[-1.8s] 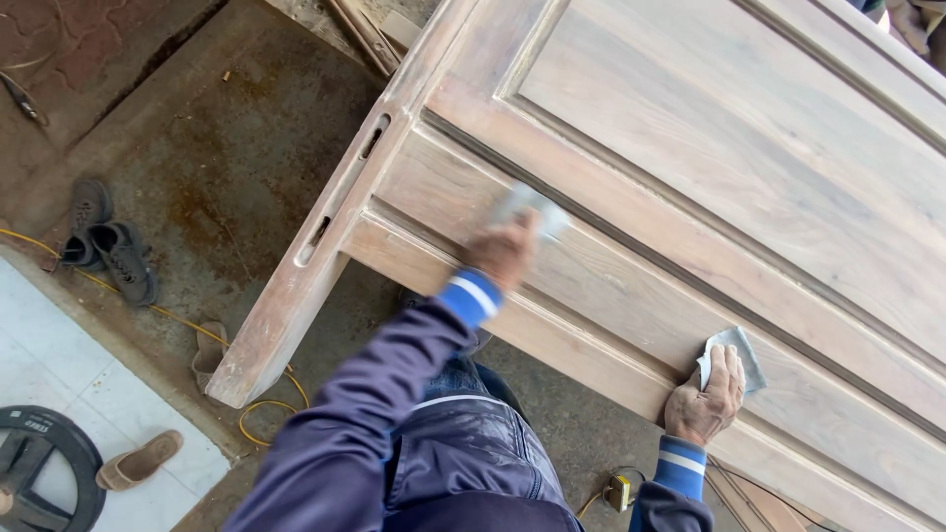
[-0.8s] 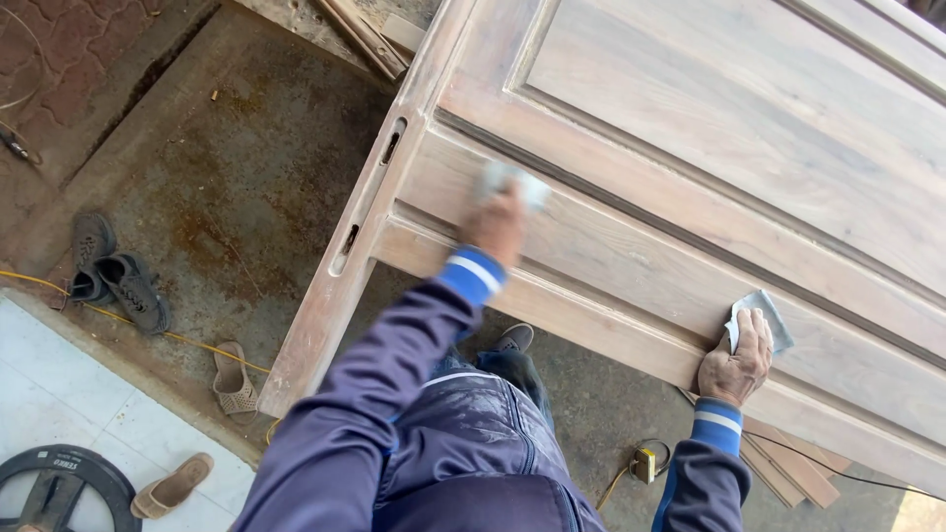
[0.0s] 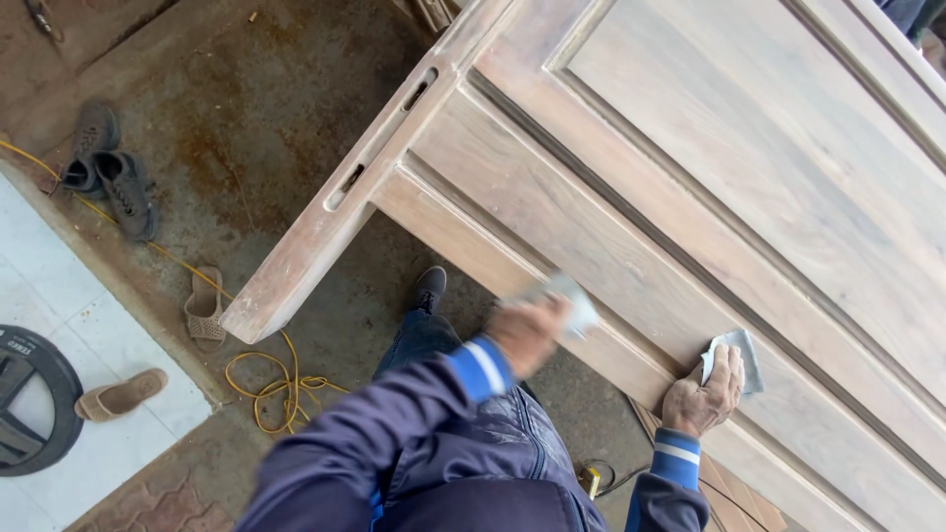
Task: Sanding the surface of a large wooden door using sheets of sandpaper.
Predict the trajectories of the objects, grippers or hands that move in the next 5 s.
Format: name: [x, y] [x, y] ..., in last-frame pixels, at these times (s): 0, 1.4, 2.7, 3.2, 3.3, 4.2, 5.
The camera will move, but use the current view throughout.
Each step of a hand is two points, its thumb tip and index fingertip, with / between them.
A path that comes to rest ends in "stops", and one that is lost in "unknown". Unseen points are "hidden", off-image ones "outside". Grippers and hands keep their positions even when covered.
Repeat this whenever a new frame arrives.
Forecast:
folded pale blue-grey sandpaper sheet: [562, 304] [390, 200] [544, 296] [498, 251] [583, 309] [599, 331] [396, 166]
folded pale blue-grey sandpaper sheet: [732, 364] [724, 364] [724, 366] [770, 384] [772, 392] [786, 399] [539, 300]
left hand: [555, 318]/[551, 298] [387, 212]/[382, 212] [542, 308]/[532, 300] [497, 263]/[487, 256] [579, 324]/[575, 301] [589, 338]/[586, 324] [381, 180]/[391, 170]
right hand: [705, 366]/[719, 343] [699, 371]/[709, 348] [703, 375]/[713, 351] [744, 395]/[755, 371] [746, 399]/[757, 376] [757, 410]/[766, 386] [518, 315]/[533, 281]

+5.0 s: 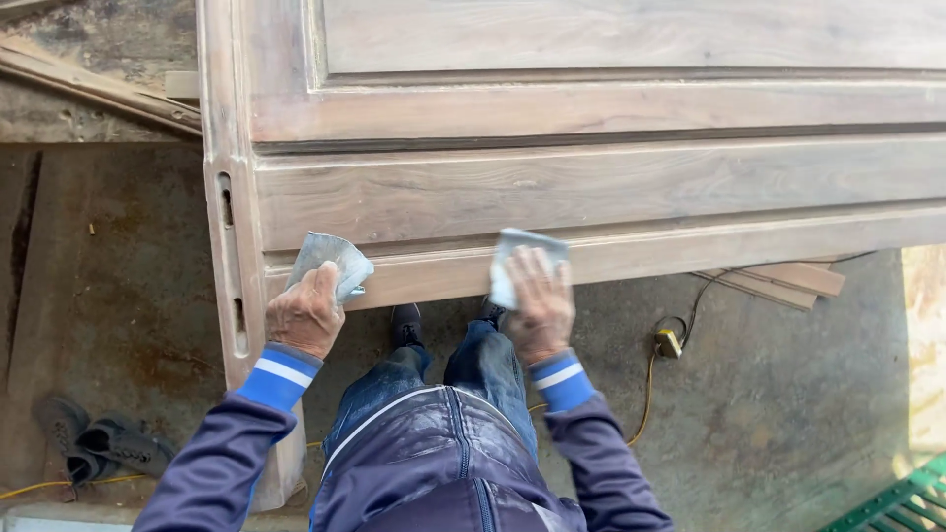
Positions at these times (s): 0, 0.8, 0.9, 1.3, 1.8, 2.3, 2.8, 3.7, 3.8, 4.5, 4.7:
folded pale blue-grey sandpaper sheet: [331, 263] [330, 254] [330, 255] [329, 256] [326, 258] [323, 256] [326, 255] [319, 259] [319, 260] [414, 256] [449, 250]
folded pale blue-grey sandpaper sheet: [528, 266] [566, 253] [536, 270] [575, 256] [570, 256] [712, 262] [540, 264] [546, 264] [611, 253] [731, 283] [573, 288]
left hand: [329, 283]/[330, 270] [327, 272]/[329, 262] [327, 272]/[329, 262] [325, 273]/[327, 264] [324, 275]/[327, 266] [318, 278]/[323, 264] [324, 277]/[326, 262] [317, 280]/[320, 260] [316, 278]/[319, 261] [409, 275]/[411, 259] [444, 272]/[452, 257]
right hand: [522, 289]/[510, 257] [540, 277]/[543, 251] [531, 273]/[538, 248] [530, 272]/[545, 248] [528, 273]/[539, 247] [701, 285]/[708, 271] [524, 279]/[527, 258] [524, 275]/[537, 248] [575, 270]/[589, 242] [719, 295]/[730, 280] [580, 296]/[588, 277]

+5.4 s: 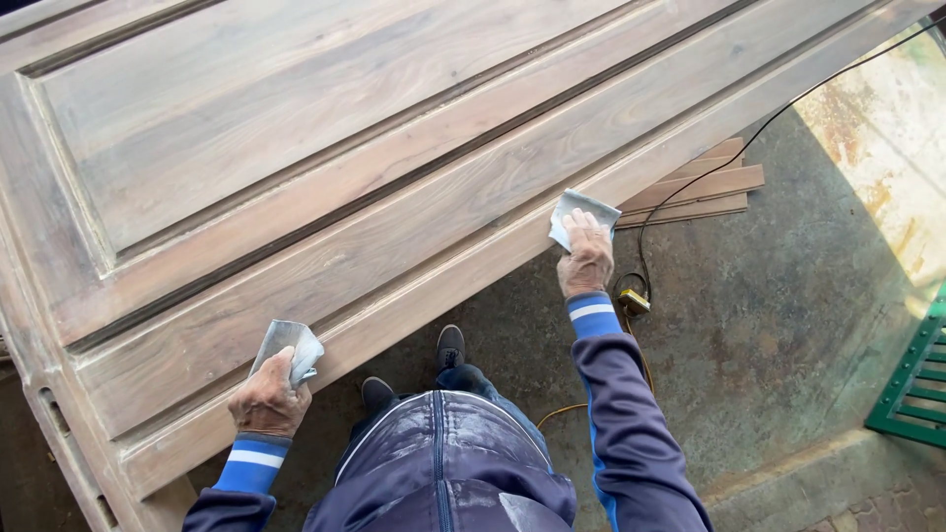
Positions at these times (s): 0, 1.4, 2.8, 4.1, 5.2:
folded pale blue-grey sandpaper sheet: [288, 352] [296, 340] [302, 369] [348, 349] [551, 220]
folded pale blue-grey sandpaper sheet: [584, 220] [504, 252] [510, 221] [523, 219] [678, 136]
left hand: [296, 370]/[291, 349] [302, 358]/[295, 339] [301, 383]/[317, 351] [336, 368]/[362, 338] [543, 232]/[566, 208]
right hand: [552, 236]/[556, 234] [502, 273]/[493, 252] [496, 244]/[492, 221] [514, 240]/[505, 218] [665, 156]/[666, 132]

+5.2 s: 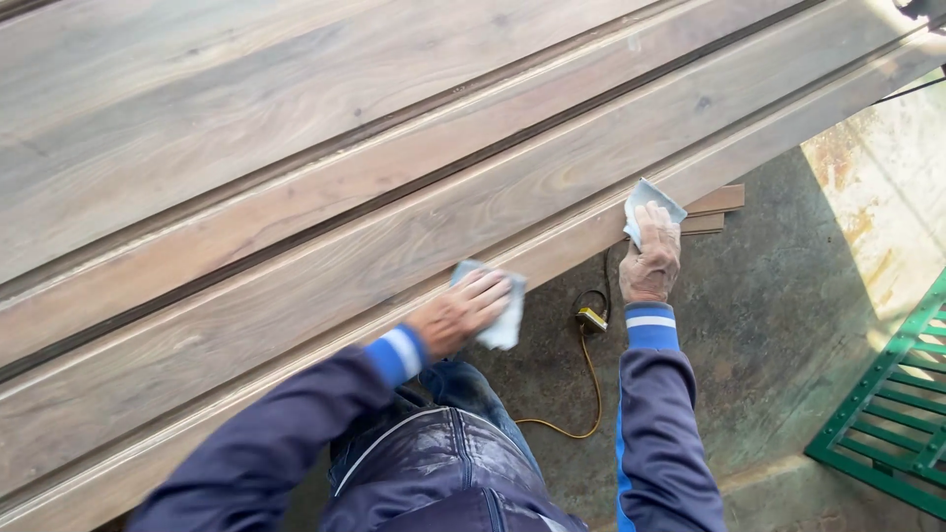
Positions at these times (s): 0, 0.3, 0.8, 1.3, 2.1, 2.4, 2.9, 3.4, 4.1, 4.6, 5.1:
folded pale blue-grey sandpaper sheet: [489, 303] [523, 282] [446, 304] [426, 308] [428, 307] [426, 308] [338, 360] [333, 351] [324, 347] [330, 347] [530, 271]
folded pale blue-grey sandpaper sheet: [653, 213] [652, 211] [653, 217] [561, 279] [610, 227] [638, 209] [628, 218] [564, 240] [424, 327] [462, 329] [626, 273]
left hand: [480, 315]/[508, 292] [514, 294]/[541, 272] [439, 324]/[466, 295] [424, 333]/[447, 300] [422, 331]/[447, 299] [423, 332]/[446, 301] [333, 383]/[359, 351] [326, 377]/[351, 343] [319, 371]/[340, 341] [324, 373]/[348, 341] [524, 289]/[546, 266]
right hand: [636, 232]/[640, 206] [631, 233]/[633, 205] [633, 236]/[641, 211] [542, 296]/[543, 271] [593, 241]/[594, 228] [628, 224]/[628, 218] [610, 236]/[615, 231] [549, 260]/[554, 235] [419, 338]/[410, 316] [462, 337]/[451, 316] [627, 284]/[638, 268]

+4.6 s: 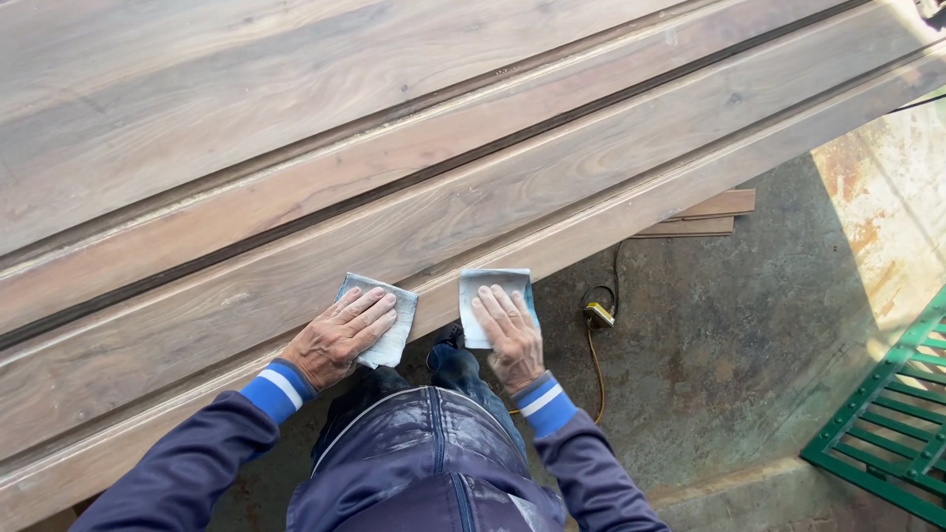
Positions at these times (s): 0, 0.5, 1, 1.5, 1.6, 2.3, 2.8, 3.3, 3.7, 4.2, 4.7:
folded pale blue-grey sandpaper sheet: [375, 318] [562, 252] [621, 214] [478, 300] [388, 345] [67, 365] [65, 360] [182, 321] [183, 316] [182, 319] [185, 339]
folded pale blue-grey sandpaper sheet: [497, 306] [657, 254] [685, 338] [673, 303] [649, 265] [375, 245] [350, 256] [407, 258] [520, 219] [566, 198] [629, 171]
left hand: [369, 343]/[393, 312] [555, 269]/[578, 248] [612, 225]/[636, 211] [468, 319]/[495, 299] [380, 369]/[405, 341] [81, 392]/[80, 344] [91, 392]/[83, 340] [186, 358]/[203, 305] [194, 351]/[203, 300] [201, 352]/[206, 299] [208, 340]/[206, 321]
right hand: [496, 314]/[488, 292] [658, 264]/[668, 250] [684, 350]/[688, 337] [674, 316]/[673, 307] [654, 278]/[659, 261] [377, 267]/[359, 240] [352, 276]/[327, 253] [398, 276]/[379, 255] [513, 235]/[507, 218] [548, 222]/[533, 199] [620, 180]/[616, 172]

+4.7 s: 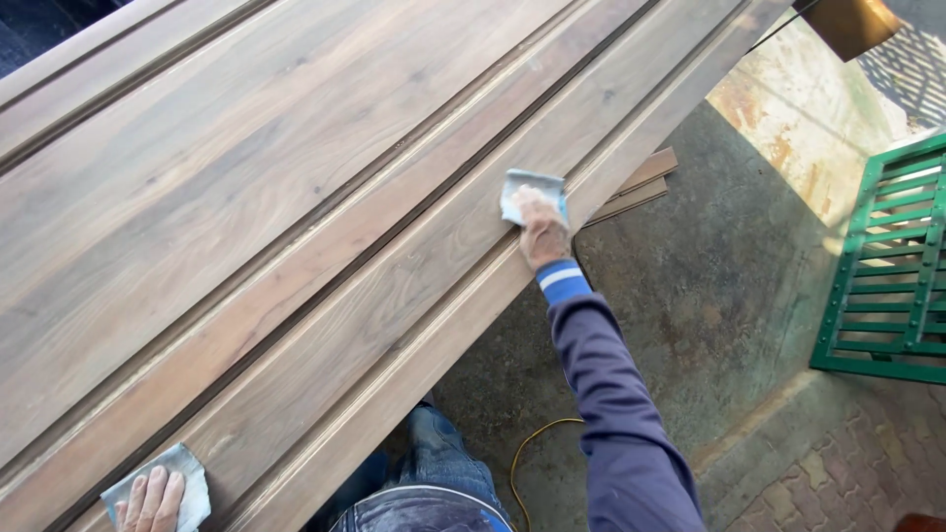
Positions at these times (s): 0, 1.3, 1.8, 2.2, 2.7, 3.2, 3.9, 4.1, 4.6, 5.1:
folded pale blue-grey sandpaper sheet: [158, 495] [160, 494] outside outside outside outside outside outside outside [202, 475]
folded pale blue-grey sandpaper sheet: [534, 199] [452, 235] [405, 301] [212, 436] outside outside outside [299, 406] [310, 365] [387, 324]
left hand: [184, 487]/[177, 468] [178, 524]/[175, 471] outside outside outside outside outside outside outside [221, 507]/[217, 449]
right hand: [528, 210]/[523, 203] [449, 256]/[431, 231] [391, 319]/[397, 311] [229, 452]/[190, 445] outside outside outside [309, 432]/[278, 414] [318, 390]/[304, 372] [385, 340]/[366, 321]

